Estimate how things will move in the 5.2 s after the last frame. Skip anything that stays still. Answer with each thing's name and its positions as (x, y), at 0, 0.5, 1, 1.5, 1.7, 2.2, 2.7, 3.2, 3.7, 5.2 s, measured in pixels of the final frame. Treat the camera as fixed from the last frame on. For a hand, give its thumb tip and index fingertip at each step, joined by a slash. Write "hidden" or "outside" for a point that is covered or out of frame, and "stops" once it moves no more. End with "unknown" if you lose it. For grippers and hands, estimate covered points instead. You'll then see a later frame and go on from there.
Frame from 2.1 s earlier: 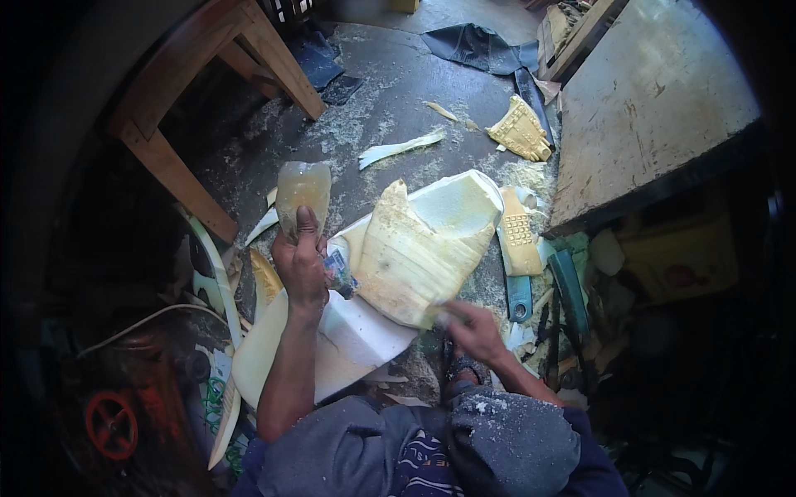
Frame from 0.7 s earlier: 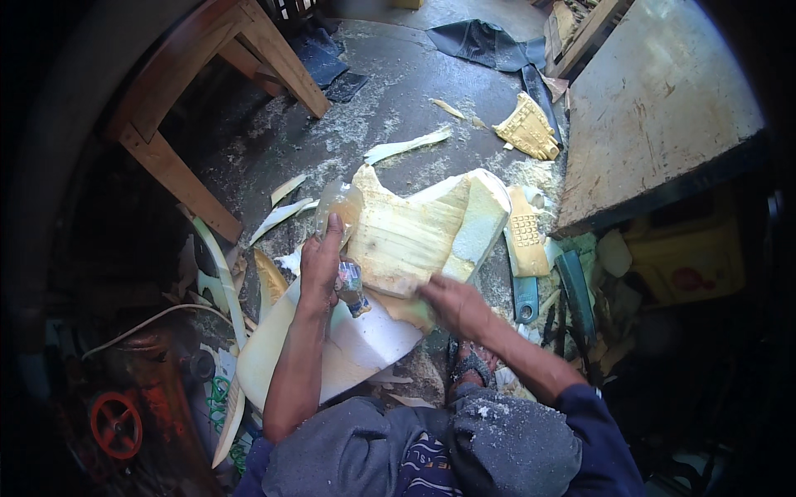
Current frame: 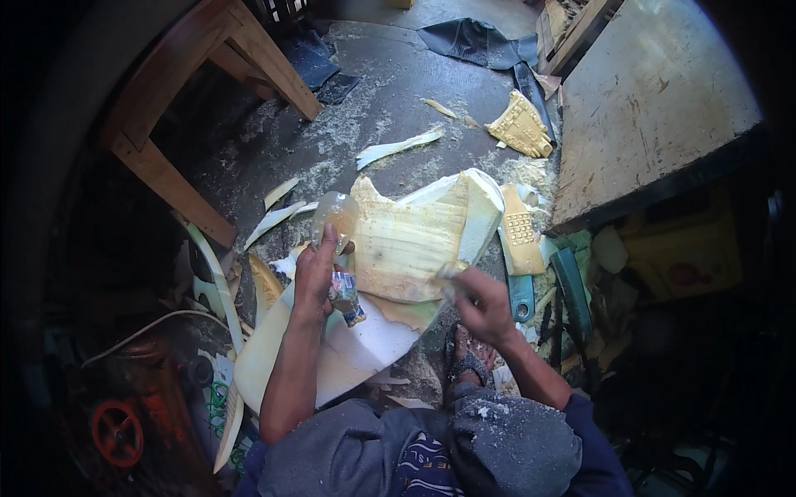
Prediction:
plastic glue bottle with blue label: (338, 252) (293, 238) (324, 236) (339, 246) (342, 246) (323, 241) (265, 232) (270, 239) (248, 294) (248, 293)
small foam strip glue applicator: (453, 273) (373, 286) (473, 181) (391, 201) (386, 234) (393, 329) (351, 283) (448, 213) (482, 172) (478, 185)
left hand: (327, 222)/(340, 234) (260, 213)/(293, 222) (312, 211)/(329, 224) (331, 215)/(343, 226) (334, 216)/(347, 228) (309, 214)/(331, 227) (241, 207)/(268, 221) (256, 219)/(275, 236) (237, 284)/(250, 289) (245, 297)/(250, 296)
right hand: (451, 293)/(442, 278) (375, 281)/(366, 281) (466, 193)/(469, 179) (398, 205)/(398, 203) (392, 246)/(392, 244) (404, 329)/(399, 317) (354, 284)/(344, 281) (459, 221)/(432, 212) (490, 172)/(484, 168) (486, 184)/(471, 179)

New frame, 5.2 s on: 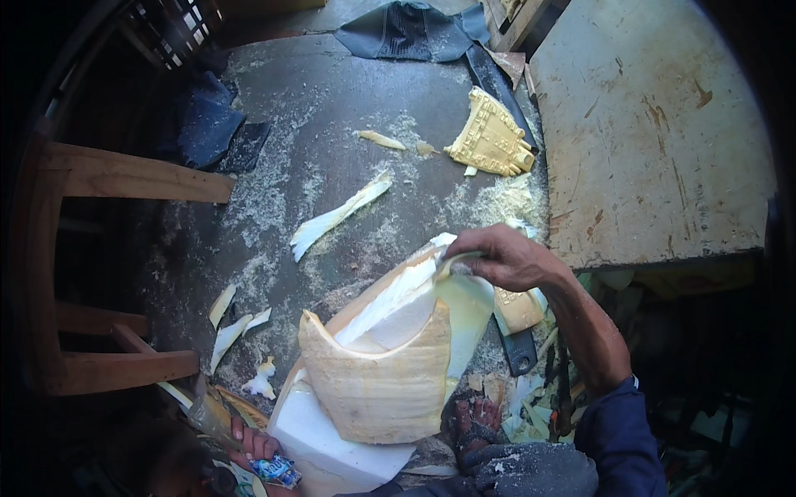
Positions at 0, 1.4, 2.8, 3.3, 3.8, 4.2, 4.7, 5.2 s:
plastic glue bottle with blue label: (234, 435) (197, 427) (234, 415) (234, 412) (235, 413) (207, 417) (187, 448) (218, 409)
small foam strip glue applicator: (453, 265) (324, 433) (474, 255) (481, 251) (472, 244) (384, 426) (320, 439) (514, 268)
left hand: (232, 441)/(237, 436) (157, 422)/(202, 425) (208, 409)/(240, 411) (208, 408)/(241, 410) (209, 407)/(242, 410) (178, 410)/(221, 422) (150, 444)/(189, 447) (194, 403)/(222, 409)
right hand: (463, 263)/(441, 255) (323, 441)/(306, 423) (477, 261)/(468, 249) (491, 262)/(481, 248) (469, 248)/(459, 235) (392, 440)/(376, 407) (326, 456)/(314, 421) (519, 273)/(507, 251)

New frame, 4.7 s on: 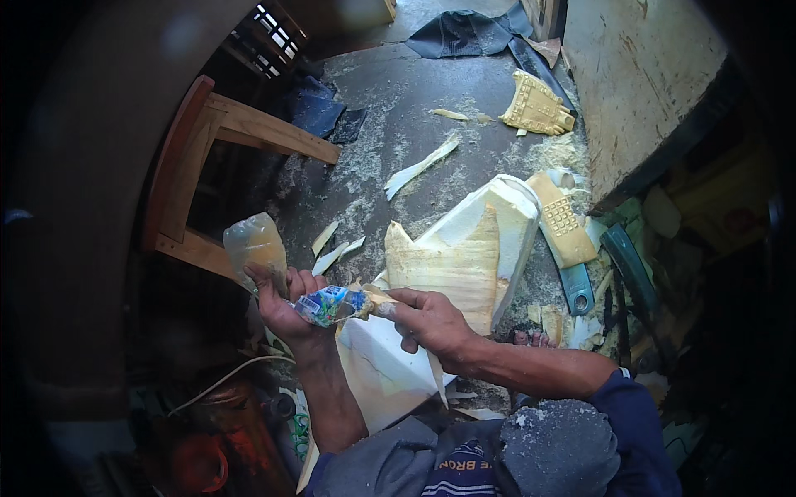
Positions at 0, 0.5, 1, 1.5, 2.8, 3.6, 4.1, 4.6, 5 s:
plastic glue bottle with blue label: (274, 276) (303, 312) (300, 315) (304, 313) (275, 284) (315, 318) stops
small foam strip glue applicator: (382, 304) (548, 186) (539, 212) (547, 213) (379, 310) (542, 198) (534, 188) (524, 183) (519, 172)
left hand: (244, 267)/(276, 274) (283, 303)/(306, 311) (281, 308)/(304, 315) (285, 307)/(308, 313) (242, 275)/(282, 285) (295, 311)/(321, 318) (294, 311)/(321, 317) (296, 311)/(323, 319) (293, 303)/(322, 312)
right hand: (382, 309)/(381, 298) (549, 185)/(543, 176) (536, 212)/(535, 205) (551, 219)/(550, 210) (380, 313)/(377, 306) (540, 200)/(540, 195) (533, 190)/(533, 190) (527, 182)/(525, 179) (523, 174)/(519, 168)

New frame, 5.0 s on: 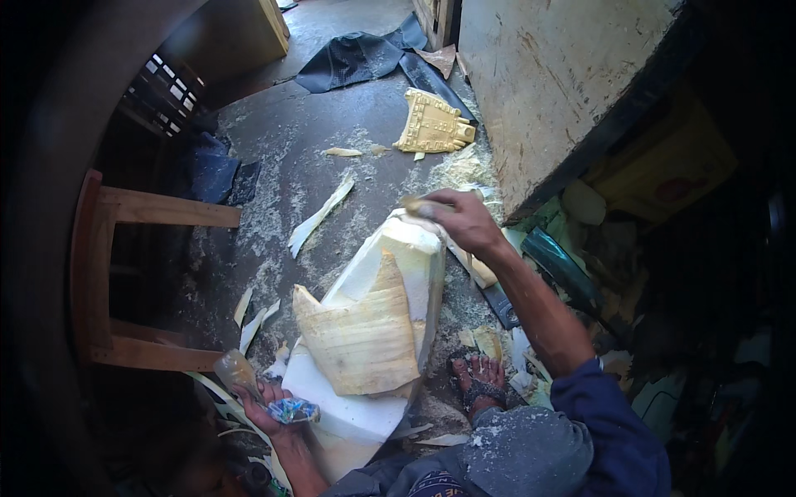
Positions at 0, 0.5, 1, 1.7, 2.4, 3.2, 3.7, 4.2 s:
plastic glue bottle with blue label: (251, 389) (205, 368) (235, 372) (256, 386) (255, 389) (255, 384) (251, 383) (210, 384)
small foam strip glue applicator: (418, 206) (315, 372) (365, 298) (419, 206) (431, 219) (453, 215) (475, 247) (305, 392)
left hand: (229, 383)/(257, 386) (179, 367)/(213, 373) (212, 364)/(242, 374) (234, 380)/(260, 387) (234, 382)/(261, 389) (233, 378)/(260, 384) (227, 376)/(254, 381) (184, 381)/(217, 381)
right hand: (422, 209)/(418, 201) (318, 378)/(315, 370) (370, 308)/(352, 296) (427, 205)/(411, 205) (440, 224)/(428, 223) (464, 226)/(451, 220) (477, 253)/(467, 247) (308, 397)/(307, 395)

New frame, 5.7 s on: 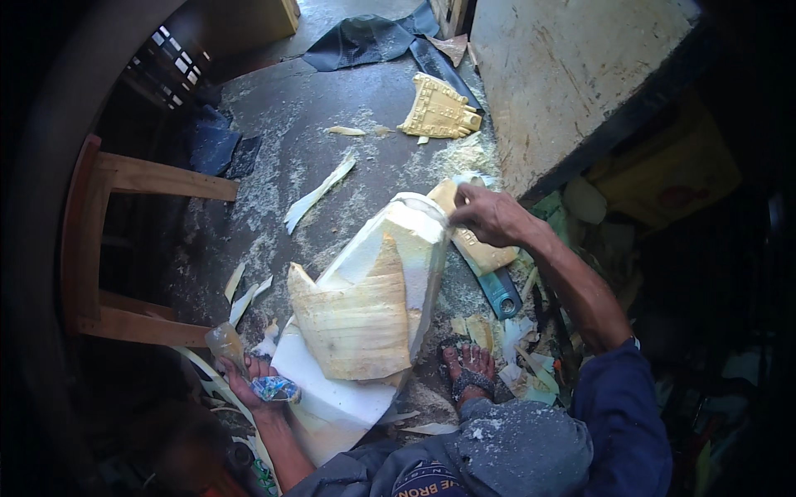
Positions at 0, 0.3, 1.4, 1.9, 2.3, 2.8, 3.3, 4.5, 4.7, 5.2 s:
plastic glue bottle with blue label: (240, 364) (238, 364) (210, 360) (240, 364) (238, 363) (238, 365) stops
small foam strip glue applicator: (450, 224) (417, 201) (298, 391) (456, 238) (443, 226) (424, 216) (398, 197) (468, 236) (452, 253) (414, 195)
left hand: (218, 358)/(244, 363) (217, 358)/(243, 364) (185, 369)/(221, 369) (219, 359)/(245, 363) (216, 359)/(241, 362) unknown
right hand: (459, 221)/(446, 220) (428, 210)/(421, 206) (314, 380)/(298, 379) (459, 238)/(457, 236) (439, 242)/(434, 240) (425, 228)/(420, 224) (411, 216)/(406, 214) (466, 238)/(462, 236) (459, 240)/(450, 242) (415, 194)/(422, 194)

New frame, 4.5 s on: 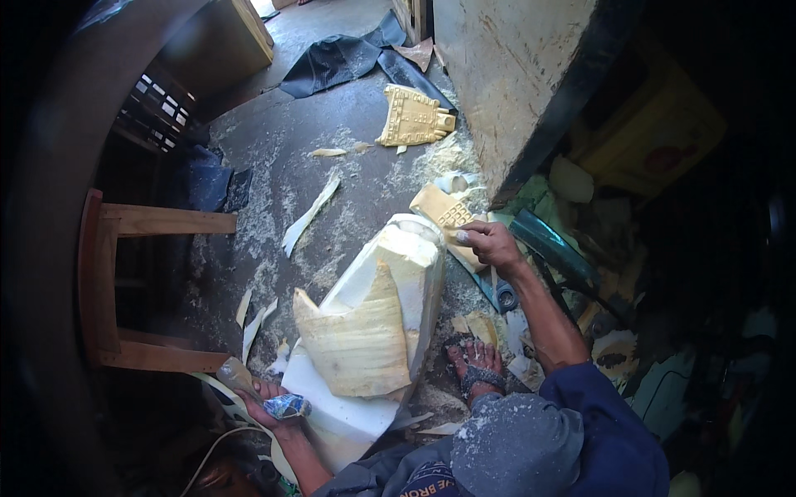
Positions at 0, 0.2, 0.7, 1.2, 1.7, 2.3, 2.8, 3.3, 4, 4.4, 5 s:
plastic glue bottle with blue label: (250, 389) (251, 390) (254, 390) (263, 391) (264, 393) (263, 386) (223, 420) (229, 386) hidden hidden hidden
small foam strip glue applicator: (456, 236) (440, 255) (399, 204) (421, 208) (461, 240) (436, 320) (481, 284) hidden hidden hidden hidden
foam motorcycle seat with yellowed foam patch: (354, 353) (354, 353) (354, 353) (354, 353) (354, 353) (354, 353) (354, 353) (354, 353) (367, 365) (349, 302) (365, 268)
left hand: (232, 388)/(254, 388) (232, 387)/(254, 386) (235, 388)/(259, 387) (241, 387)/(263, 386) (240, 389)/(261, 385) (238, 391)/(262, 381) (211, 429)/(217, 413) (210, 393)/(215, 386) (279, 405)/(295, 415) (304, 387)/(325, 388) (366, 370)/(346, 365)
right hand: (454, 238)/(451, 236) (445, 241)/(438, 244) (399, 203)/(407, 202) (428, 203)/(431, 199) (461, 239)/(459, 237) (441, 324)/(437, 319) (485, 285)/(482, 267) (557, 252)/(559, 232) (445, 389)/(446, 365) (411, 299)/(409, 269) (438, 307)/(425, 297)

